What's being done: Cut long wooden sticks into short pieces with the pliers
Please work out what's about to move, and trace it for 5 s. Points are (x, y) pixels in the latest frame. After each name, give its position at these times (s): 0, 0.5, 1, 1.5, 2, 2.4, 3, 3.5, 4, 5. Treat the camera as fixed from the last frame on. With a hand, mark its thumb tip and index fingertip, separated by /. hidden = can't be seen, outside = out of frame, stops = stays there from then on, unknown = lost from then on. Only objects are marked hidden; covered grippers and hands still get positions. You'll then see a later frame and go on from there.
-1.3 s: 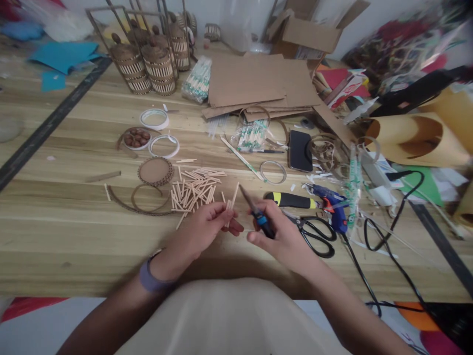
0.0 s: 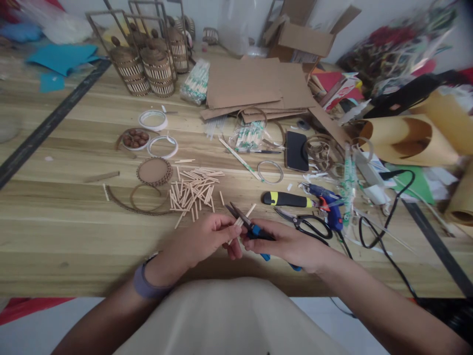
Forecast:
blue-handled pliers: (253, 231) (250, 231) (250, 230) (250, 229) (250, 229) (272, 205) (242, 208) (250, 216) (246, 209) (262, 175)
short wooden guide stick: (236, 225) (236, 227) (236, 223) (236, 223) (236, 223) (224, 212) hidden hidden (227, 211) (203, 197)
partly cut wooden stick: (246, 216) (247, 218) (245, 216) (245, 216) (247, 217) (235, 207) (233, 212) (236, 221) (237, 222) (210, 191)
left hand: (247, 227)/(243, 242) (245, 230)/(239, 249) (240, 224)/(236, 243) (240, 222)/(233, 244) (241, 222)/(232, 245) (229, 213)/(222, 230) (224, 218)/(225, 224) (231, 208)/(228, 220) (241, 213)/(236, 226) (213, 198)/(212, 208)

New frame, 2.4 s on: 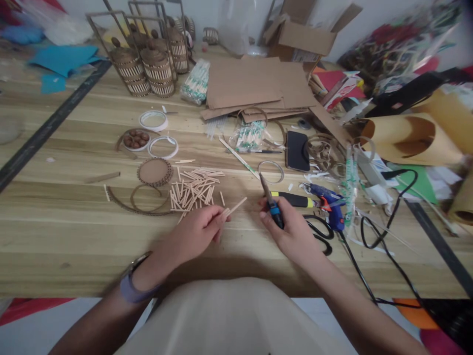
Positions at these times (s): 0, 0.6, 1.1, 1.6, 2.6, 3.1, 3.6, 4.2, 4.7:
blue-handled pliers: (272, 205) (243, 208) (250, 216) (246, 209) (262, 176) (247, 163) (249, 217) (248, 239) (251, 230)
short wooden guide stick: (224, 213) hidden hidden (227, 212) (203, 197) hidden hidden hidden hidden
partly cut wooden stick: (235, 207) (234, 213) (237, 221) (238, 223) (210, 192) hidden hidden hidden hidden
long wooden chopstick: (239, 158) (239, 158) (239, 158) (239, 158) (239, 158) (235, 150) (213, 192) (207, 205) (216, 185)
long wooden chopstick: (240, 158) (240, 158) (240, 158) (240, 158) (240, 158) (236, 151) (215, 195) (207, 206) (212, 187)
clear green-printed chopstick wrapper: (244, 163) (244, 163) (244, 163) (244, 163) (244, 163) (239, 153) (223, 199) (221, 218) (245, 215)
left hand: (229, 213)/(222, 231) (224, 219)/(225, 225) (231, 208)/(228, 220) (241, 214)/(236, 226) (213, 198)/(212, 209) (195, 193)/(197, 191) (201, 183)/(204, 190) (190, 177)/(188, 184) (216, 197)/(220, 203)
right hand: (258, 214)/(257, 209) (241, 215)/(244, 216) (245, 221)/(248, 224) (235, 223)/(235, 209) (257, 183)/(258, 176) (251, 171)/(248, 166) (244, 231)/(237, 225) (236, 244)/(239, 248) (237, 233)/(241, 238)

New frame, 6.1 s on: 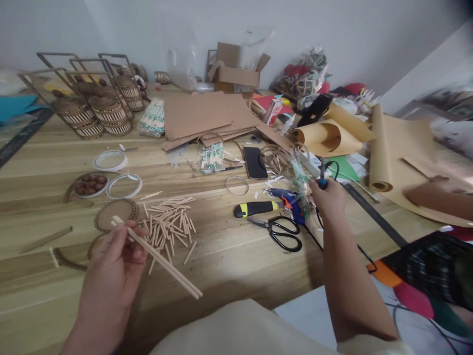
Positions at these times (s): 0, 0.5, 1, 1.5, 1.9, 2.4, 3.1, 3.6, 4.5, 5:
blue-handled pliers: (322, 180) (238, 224) (223, 245) (231, 221) (221, 221) (212, 238) (223, 234) (222, 237) hidden hidden
short wooden guide stick: hidden hidden (185, 220) (195, 236) (208, 244) (203, 239) (196, 233) (195, 232) (205, 250) (208, 250)
long wooden chopstick: (157, 259) (195, 253) (213, 245) (221, 208) (211, 205) (196, 207) (187, 208) (188, 206) (213, 219) (216, 219)
long wooden chopstick: (159, 256) (197, 251) (216, 242) (218, 220) stops
left hand: (132, 220)/(134, 225) (177, 218)/(175, 223) (199, 219)/(202, 224) (202, 234)/(208, 238) (218, 244)/(221, 259) (212, 235)/(213, 242) (209, 229)/(209, 238) (208, 229)/(208, 240) (215, 250)/(218, 262) (217, 251)/(222, 262)
right hand: (310, 183)/(311, 184) (229, 232)/(232, 230) (224, 255)/(222, 255) (224, 229)/(228, 231) (209, 229)/(213, 230) (206, 255)/(201, 233) (214, 252)/(217, 236) (213, 251)/(217, 244) unknown

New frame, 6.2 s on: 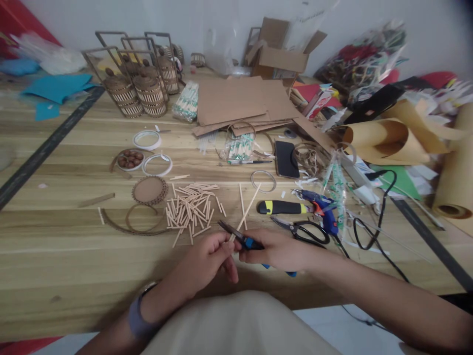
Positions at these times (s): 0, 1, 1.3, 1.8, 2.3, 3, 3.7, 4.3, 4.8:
blue-handled pliers: (245, 241) (245, 241) (255, 225) (257, 229) (238, 222) (235, 218) (246, 225) (234, 232) (229, 224)
short wooden guide stick: (231, 239) (231, 238) (217, 228) hidden hidden hidden (224, 225) hidden hidden
long wooden chopstick: (248, 212) (248, 212) (238, 198) (245, 201) (260, 214) (263, 213) (259, 209) (246, 205) (221, 200)
left hand: (239, 240)/(239, 254) (238, 238)/(238, 258) (221, 228)/(223, 242) (218, 230)/(218, 243) (215, 234)/(224, 236) (211, 232)/(216, 235) (230, 226)/(228, 239) (236, 237)/(235, 259) (228, 223)/(228, 228)
right hand: (245, 259)/(244, 258) (238, 258)/(244, 255) (246, 232)/(253, 236) (250, 230)/(244, 223) (236, 225)/(237, 223) (231, 223)/(234, 221) (239, 230)/(233, 225) (233, 238)/(213, 215) (222, 236)/(220, 203)

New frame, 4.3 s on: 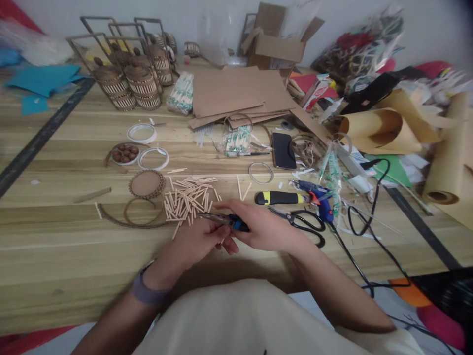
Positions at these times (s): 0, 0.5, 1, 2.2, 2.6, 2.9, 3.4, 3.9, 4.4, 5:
blue-handled pliers: (233, 222) (228, 214) (242, 215) (233, 211) (233, 212) (256, 231) (246, 234) stops
short wooden guide stick: hidden hidden (200, 199) hidden hidden (214, 219) (225, 234) stops
long wooden chopstick: (245, 195) (220, 192) (196, 181) (215, 185) (218, 188) (220, 201) (237, 215) stops
left hand: (235, 226)/(234, 248) (226, 213)/(227, 218) (213, 198)/(214, 209) (231, 209)/(228, 220) (230, 211)/(230, 221) (223, 217)/(226, 222) (237, 232)/(240, 246) (238, 233)/(243, 249) (237, 233)/(244, 248) (237, 230)/(238, 252)
right hand: (232, 228)/(212, 206) (221, 227)/(218, 195) (219, 229)/(229, 224) (222, 231)/(231, 208) (224, 230)/(230, 209) (255, 246)/(249, 242) (248, 252)/(241, 247) (247, 256)/(234, 248) (253, 260)/(239, 249) (251, 258)/(237, 248)

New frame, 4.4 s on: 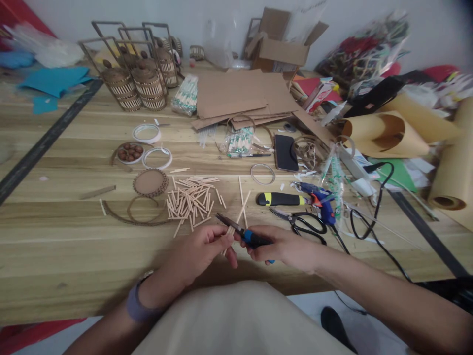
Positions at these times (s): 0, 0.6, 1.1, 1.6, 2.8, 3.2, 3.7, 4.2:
blue-handled pliers: (245, 235) (243, 235) (244, 235) (241, 230) (244, 229) (240, 213) (235, 207) (253, 197)
short wooden guide stick: (228, 233) (226, 231) (228, 230) (225, 226) (216, 217) (216, 215) (216, 212) (216, 210)
long wooden chopstick: (241, 215) (240, 213) (241, 214) (238, 210) (229, 197) (229, 215) (228, 213) (243, 205)
left hand: (238, 233)/(244, 248) (237, 229)/(238, 251) (237, 229)/(239, 249) (232, 224)/(229, 246) (219, 217)/(223, 231) (217, 222)/(220, 234) (212, 222)/(218, 224) (220, 208)/(219, 226)
right hand: (253, 259)/(239, 248) (251, 258)/(237, 247) (252, 259)/(245, 250) (247, 252)/(239, 245) (246, 250)/(238, 243) (239, 219)/(234, 214) (237, 215)/(236, 213) (242, 204)/(244, 207)

